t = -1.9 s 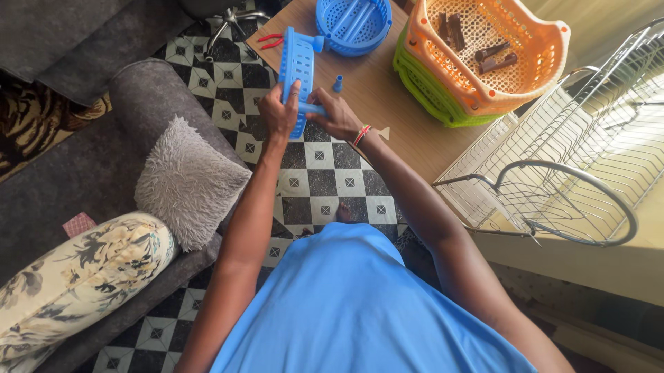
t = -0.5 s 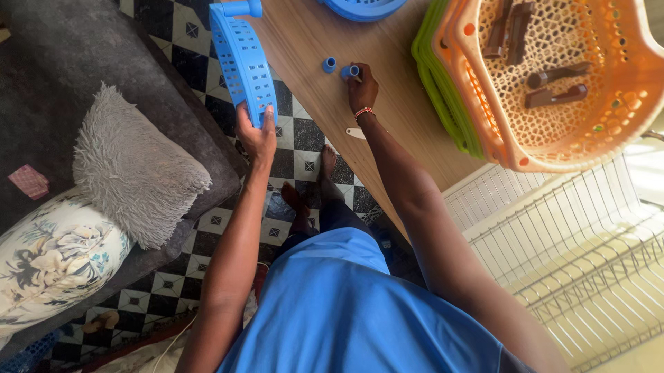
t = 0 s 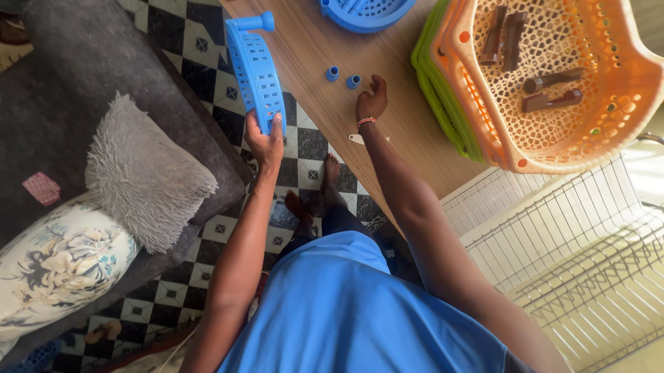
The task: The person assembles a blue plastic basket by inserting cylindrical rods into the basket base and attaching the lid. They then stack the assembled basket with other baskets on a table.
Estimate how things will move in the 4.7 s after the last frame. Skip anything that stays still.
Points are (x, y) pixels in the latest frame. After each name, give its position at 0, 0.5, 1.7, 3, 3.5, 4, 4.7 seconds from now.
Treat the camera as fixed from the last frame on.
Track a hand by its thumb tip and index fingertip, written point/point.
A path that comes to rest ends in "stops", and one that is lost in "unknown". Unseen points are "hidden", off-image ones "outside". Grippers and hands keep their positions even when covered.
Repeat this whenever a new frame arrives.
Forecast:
blue round perforated basket: (255, 75) (261, 109) (194, 109) (230, 113) (250, 80) (265, 87) (257, 92)
short blue plastic leg: (255, 23) (285, 47) (258, 107) (316, 102) (358, 94) (359, 75) (369, 79)
left hand: (277, 115)/(265, 106) (273, 161)/(266, 151) (175, 131)/(198, 119) (241, 149)/(240, 138) (275, 110)/(266, 102) (284, 120)/(278, 113) (279, 153)/(288, 139)
right hand: (367, 93)/(374, 75) (265, 102)/(288, 75) (245, 152)/(257, 126) (304, 136)/(308, 121) (352, 97)/(359, 87) (358, 76)/(365, 62) (293, 136)/(310, 117)

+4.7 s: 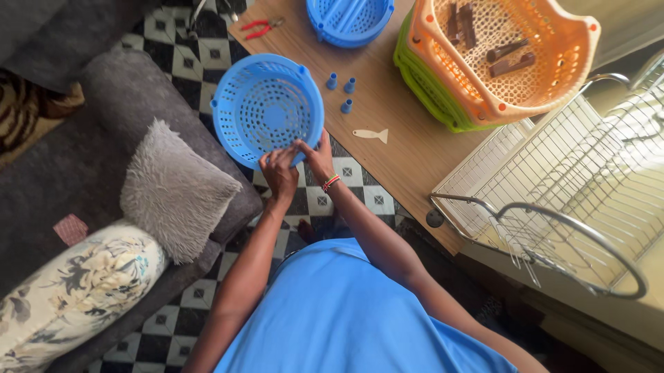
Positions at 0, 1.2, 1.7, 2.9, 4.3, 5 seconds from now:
blue round perforated basket: (268, 112) (348, 25) outside outside stops
short blue plastic leg: (332, 81) (332, 81) (332, 81) (332, 81) (312, 62) outside
short blue plastic leg: (350, 85) (350, 85) (350, 85) (350, 85) (363, 54) outside
short blue plastic leg: (347, 106) (347, 106) (347, 106) (347, 106) (360, 62) outside
left hand: (290, 156)/(296, 143) (330, 42)/(320, 36) outside (321, 35)/(321, 32) (306, 45)/(307, 48) outside
right hand: (299, 143)/(311, 128) (375, 46)/(383, 49) (398, 3)/(400, 4) (386, 53)/(385, 52) (361, 68)/(366, 61) outside

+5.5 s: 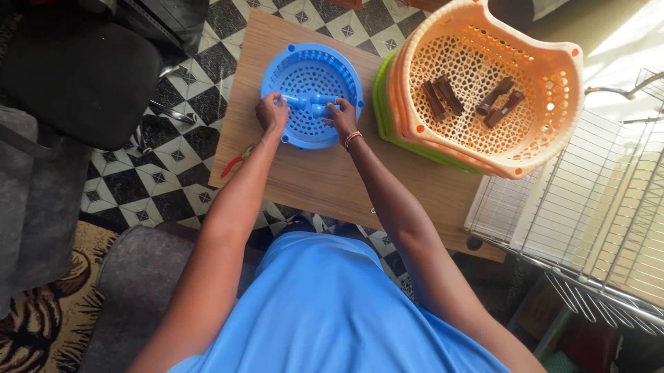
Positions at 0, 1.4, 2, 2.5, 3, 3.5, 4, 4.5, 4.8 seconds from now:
blue round perforated basket: (311, 91) (297, 57) outside outside outside outside outside outside outside
stack of blue round baskets: (311, 145) (298, 125) (281, 43) outside outside outside outside outside outside
left hand: (283, 95)/(281, 92) (241, 97)/(243, 84) (172, 39)/(155, 3) outside unknown
right hand: (327, 100)/(329, 97) (349, 91)/(351, 76) outside outside outside outside outside outside outside

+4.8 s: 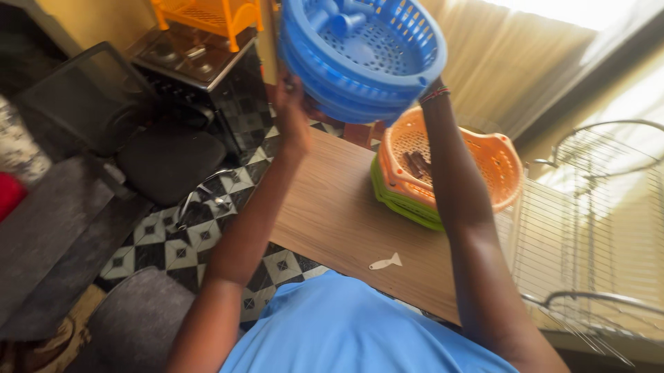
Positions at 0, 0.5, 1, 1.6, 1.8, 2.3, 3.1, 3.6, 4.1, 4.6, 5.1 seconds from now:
blue round perforated basket: (361, 39) (338, 47) (306, 49) (322, 129) (358, 131) (416, 166) (436, 202) (441, 190) (452, 184) stops
stack of blue round baskets: (353, 102) (337, 111) (312, 111) (300, 188) (336, 184) (385, 216) (410, 248) (418, 237) (420, 209) stops
left hand: (295, 72)/(295, 58) (279, 98)/(283, 86) (225, 31)/(270, 33) (287, 80)/(315, 89) (315, 97)/(337, 101) (371, 160)/(383, 148) (412, 208)/(411, 193) (411, 206)/(415, 192) (399, 209)/(402, 198) (298, 218)/(291, 201) (154, 251)/(152, 233)
right hand: (420, 38)/(406, 29) (397, 31)/(381, 27) (396, 92)/(392, 72) (356, 210)/(379, 195) (416, 199)/(415, 182) (481, 219)/(481, 207) (487, 249)/(489, 241) (485, 247)/(494, 237) (466, 235)/(474, 223) (301, 227)/(296, 210) (198, 235)/(178, 228)

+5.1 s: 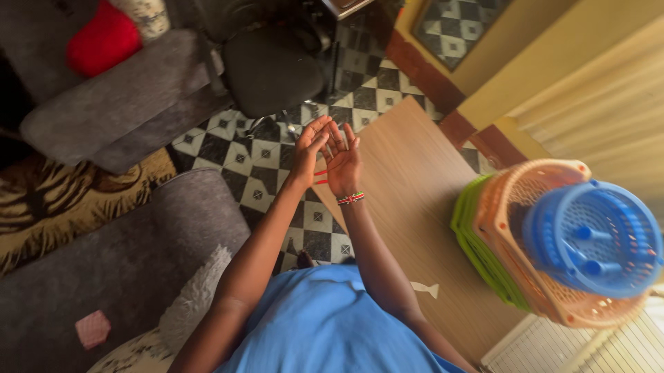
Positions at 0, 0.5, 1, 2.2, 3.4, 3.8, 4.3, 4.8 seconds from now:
left hand: (325, 130)/(326, 114) (256, 85)/(257, 87) outside outside outside outside outside outside
right hand: (359, 137)/(344, 122) (302, 83)/(297, 74) (256, 7)/(254, 5) outside outside outside outside outside

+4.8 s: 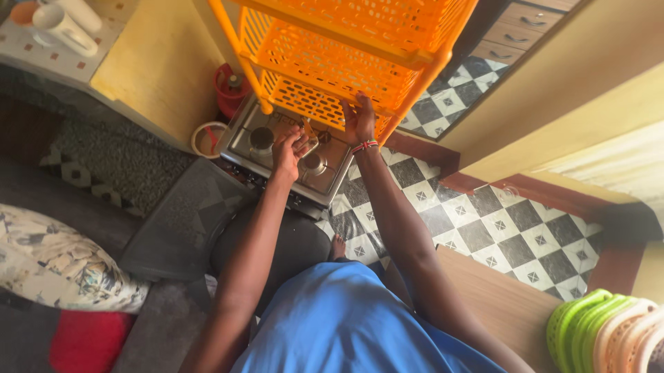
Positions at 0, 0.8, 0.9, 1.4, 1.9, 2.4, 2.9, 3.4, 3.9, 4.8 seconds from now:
orange tiered plastic rack: (337, 54) (380, 187) (382, 206) (445, 352) outside outside outside outside outside outside
stack of peach and green baskets: (610, 334) (610, 334) (610, 334) (610, 334) (610, 334) (610, 334) (610, 334) (610, 334) (610, 334) outside
left hand: (297, 132)/(296, 126) (323, 211)/(323, 195) (328, 226)/(331, 212) (380, 335)/(385, 323) outside outside outside outside outside outside
right hand: (362, 94)/(359, 91) (401, 250)/(399, 238) (407, 270)/(405, 257) outside outside outside outside outside outside outside

